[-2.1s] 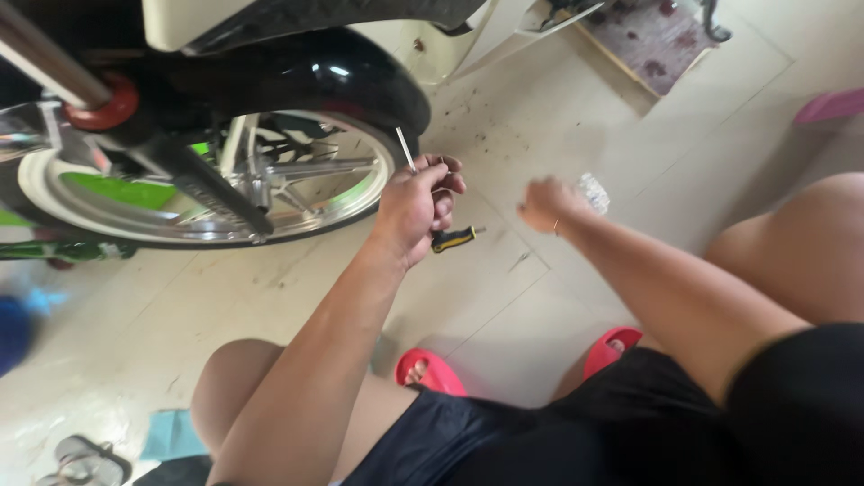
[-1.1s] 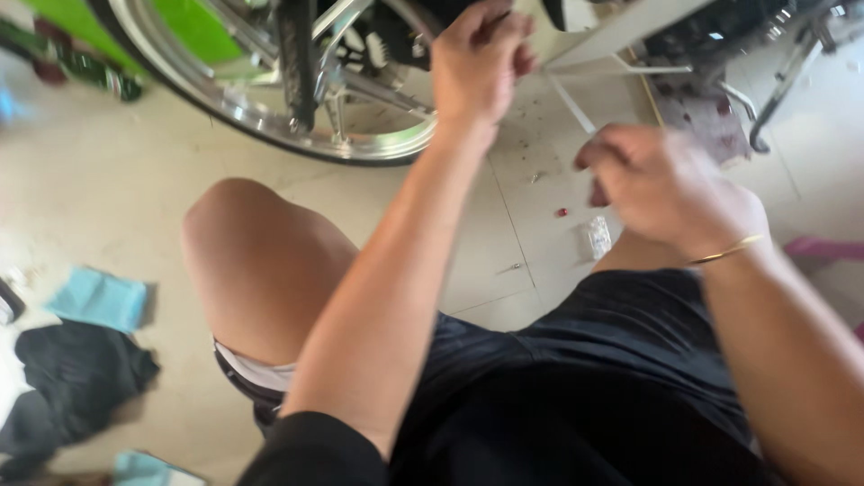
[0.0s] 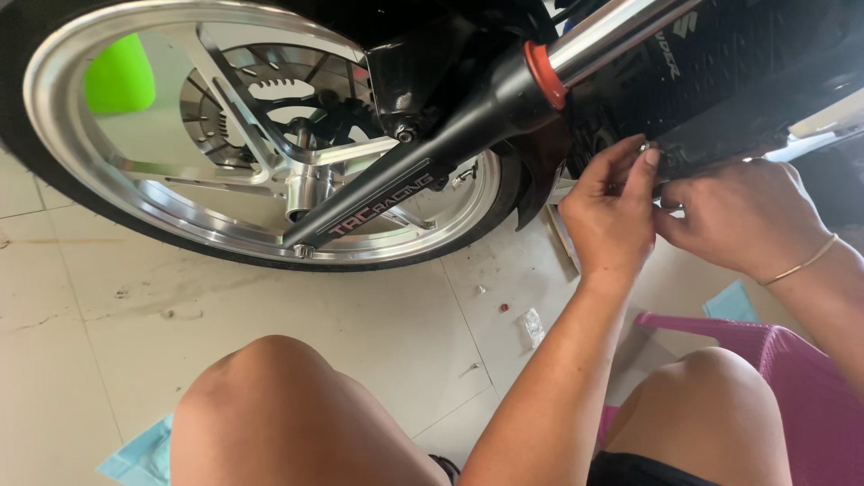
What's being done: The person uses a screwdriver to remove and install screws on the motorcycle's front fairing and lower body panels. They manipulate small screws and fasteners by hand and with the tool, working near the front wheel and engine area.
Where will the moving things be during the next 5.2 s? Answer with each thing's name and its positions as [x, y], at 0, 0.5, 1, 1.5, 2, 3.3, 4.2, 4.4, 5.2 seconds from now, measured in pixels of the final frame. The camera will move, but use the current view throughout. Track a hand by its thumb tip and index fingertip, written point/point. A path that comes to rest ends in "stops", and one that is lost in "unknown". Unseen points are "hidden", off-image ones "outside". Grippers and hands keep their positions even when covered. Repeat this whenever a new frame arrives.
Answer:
black and yellow T-handle screwdriver: hidden hidden hidden hidden hidden [672, 323] [621, 252] [608, 236] [612, 226]
small silver screw: [645, 147] [635, 155] [644, 155] [666, 164] [672, 168] [704, 192] [667, 183] [667, 183] [675, 171]
left hand: [651, 156]/[638, 143] [637, 162]/[629, 158] [642, 168]/[636, 164] [663, 174]/[654, 167] [673, 180]/[667, 171] [701, 199]/[691, 186] [594, 227]/[544, 254] [582, 238]/[542, 305] [586, 236]/[559, 290]
right hand: [656, 213]/[681, 213] [649, 204]/[658, 204] [649, 223]/[663, 222] [658, 216]/[678, 215] [657, 222]/[674, 218] [678, 324]/[657, 330] [622, 253]/[598, 254] [609, 237]/[589, 237] [615, 229]/[596, 228]

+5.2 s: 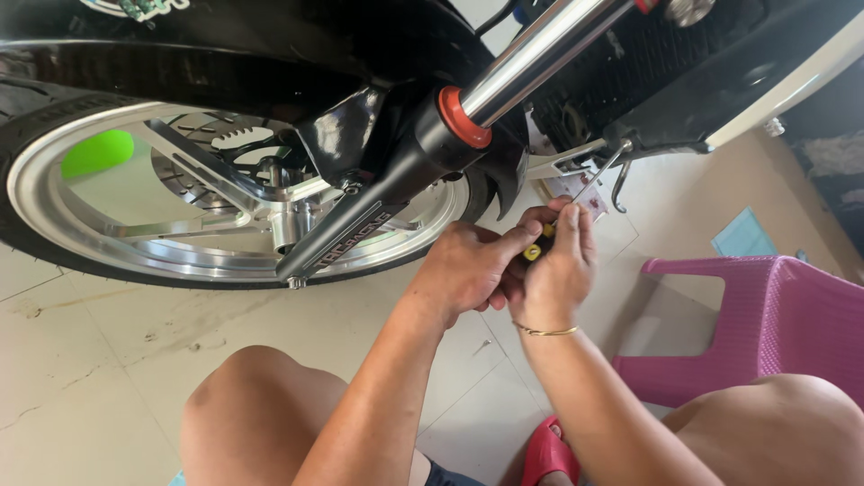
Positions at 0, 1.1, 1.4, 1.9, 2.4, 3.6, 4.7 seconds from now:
black and yellow T-handle screwdriver: [567, 208] [542, 187] [549, 196] [542, 191] [530, 180] stops
left hand: [537, 223]/[519, 277] [494, 220]/[483, 210] [481, 224]/[472, 202] [502, 230]/[491, 224] [475, 214]/[482, 184] [490, 203]/[476, 179] [498, 194]/[500, 199]
right hand: [574, 209]/[554, 209] [516, 192]/[516, 222] [525, 194]/[519, 209] [527, 199]/[517, 209] [502, 178]/[503, 215] [506, 160]/[519, 201] [513, 179]/[518, 201]

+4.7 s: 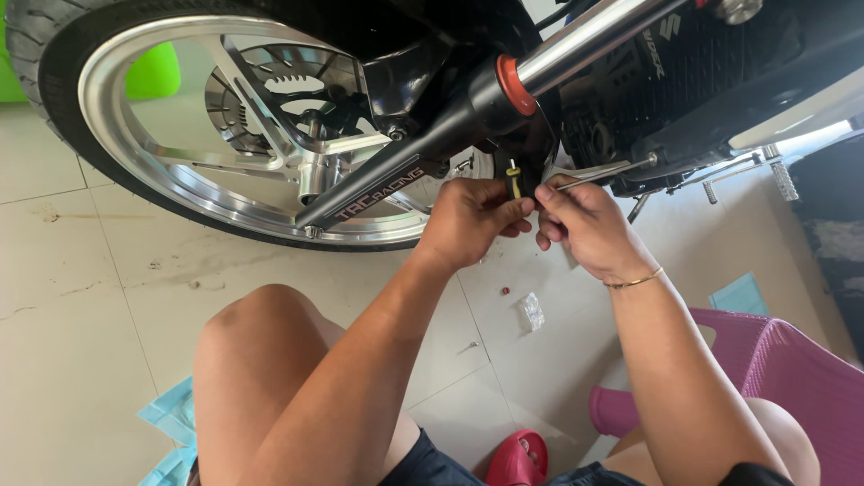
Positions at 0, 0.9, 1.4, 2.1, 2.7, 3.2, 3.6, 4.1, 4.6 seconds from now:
black and yellow T-handle screwdriver: [562, 188] [571, 176] [560, 177] [564, 186] [559, 183] [638, 182] [628, 183] [634, 186] [626, 199]
left hand: [530, 201]/[530, 207] [532, 175]/[529, 212] [532, 192]/[514, 174] [536, 206]/[525, 184] [525, 218]/[532, 207] [675, 187]/[656, 100] [664, 185]/[659, 123] [670, 188]/[663, 123] [657, 190]/[631, 148]
right hand: [543, 191]/[545, 211] [553, 169]/[546, 196] [598, 195]/[591, 209] [647, 182]/[709, 169] [643, 179]/[710, 166] [642, 185]/[713, 158] [691, 224]/[761, 196] [704, 225]/[754, 199] [703, 206]/[723, 174]

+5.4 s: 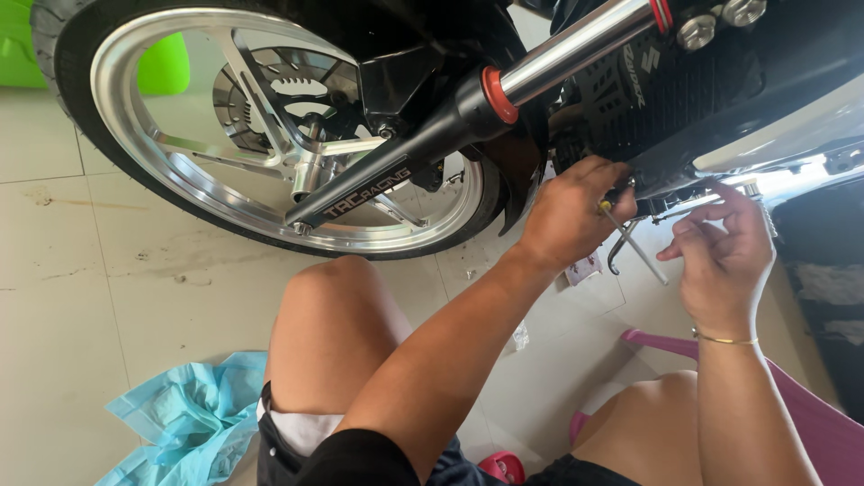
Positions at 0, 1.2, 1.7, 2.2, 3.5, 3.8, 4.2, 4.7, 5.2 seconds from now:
black and yellow T-handle screwdriver: [616, 221] [628, 212] [617, 210] [625, 213] [562, 243] [554, 218] [549, 212] [599, 251] [608, 220]
left hand: [631, 194]/[627, 168] [628, 192]/[616, 170] [631, 185]/[626, 161] [653, 196]/[630, 161] [543, 270]/[555, 249] [536, 234]/[529, 238] [507, 211]/[515, 254] [564, 234]/[558, 230] [588, 187]/[602, 194]
right hand: [681, 221]/[705, 187] [625, 194]/[673, 189] [626, 195]/[678, 188] [642, 198]/[685, 187] [624, 213]/[616, 212] [602, 188]/[589, 191] [599, 180]/[583, 186] [673, 250]/[657, 254] [639, 234]/[640, 233]

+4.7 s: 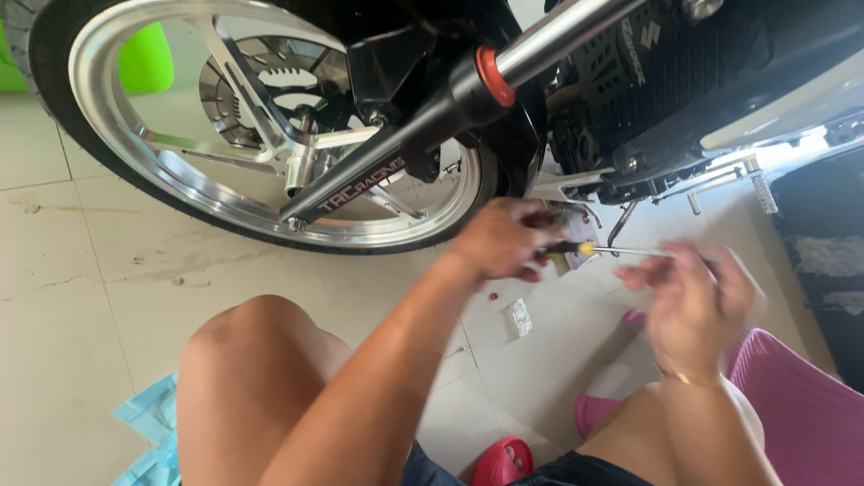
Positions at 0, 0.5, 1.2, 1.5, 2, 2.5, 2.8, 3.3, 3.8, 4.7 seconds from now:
black and yellow T-handle screwdriver: [601, 248] [610, 215] [613, 217] [613, 216] [618, 217] [603, 210] [618, 220] [620, 223] [601, 245] [589, 209]
small silver screw: [630, 163] [630, 163] [636, 171] [635, 174] [644, 173] [638, 179] [645, 184] [649, 182] [636, 183] [627, 192]
left hand: [564, 231]/[557, 226] [587, 178]/[603, 185] [592, 172]/[605, 183] [592, 175]/[603, 186] [595, 177]/[606, 184] [582, 163]/[595, 185] [595, 170]/[614, 187] [608, 169]/[618, 182] [623, 185]/[619, 171] [587, 191]/[574, 200]
right hand: [680, 247]/[663, 252] [644, 235]/[645, 233] [645, 236]/[645, 234] [642, 237]/[645, 235] [652, 236]/[655, 233] [624, 223]/[630, 218] [649, 246]/[653, 249] [722, 217]/[729, 199] [678, 190]/[689, 199] [567, 225]/[584, 202]

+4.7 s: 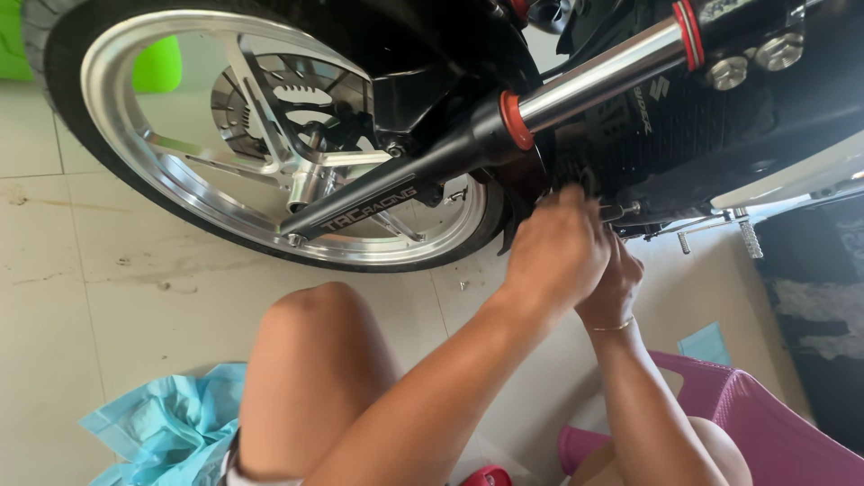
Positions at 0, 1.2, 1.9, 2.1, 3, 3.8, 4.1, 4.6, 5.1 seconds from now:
black and yellow T-handle screwdriver: [594, 223] [581, 171] [616, 177] [629, 193] [610, 231] [590, 224] [589, 211] [586, 189] [584, 163]
small silver screw: [635, 208] [638, 200] [644, 197] [649, 198] [640, 194] [641, 191] [635, 195] [635, 197] [642, 187]
left hand: [596, 204]/[581, 212] [601, 199]/[593, 229] [610, 216]/[595, 203] [609, 219]/[600, 186] [588, 215]/[596, 189] [581, 225]/[617, 183] [586, 225]/[611, 188] [592, 213]/[627, 149] [586, 199]/[575, 168]
right hand: [571, 237]/[589, 216] [646, 217]/[677, 216] [659, 216]/[679, 216] [673, 219]/[678, 219] [647, 296]/[636, 274] [553, 249]/[562, 247] [610, 225]/[587, 203] [608, 197]/[589, 190] [608, 199]/[594, 183]

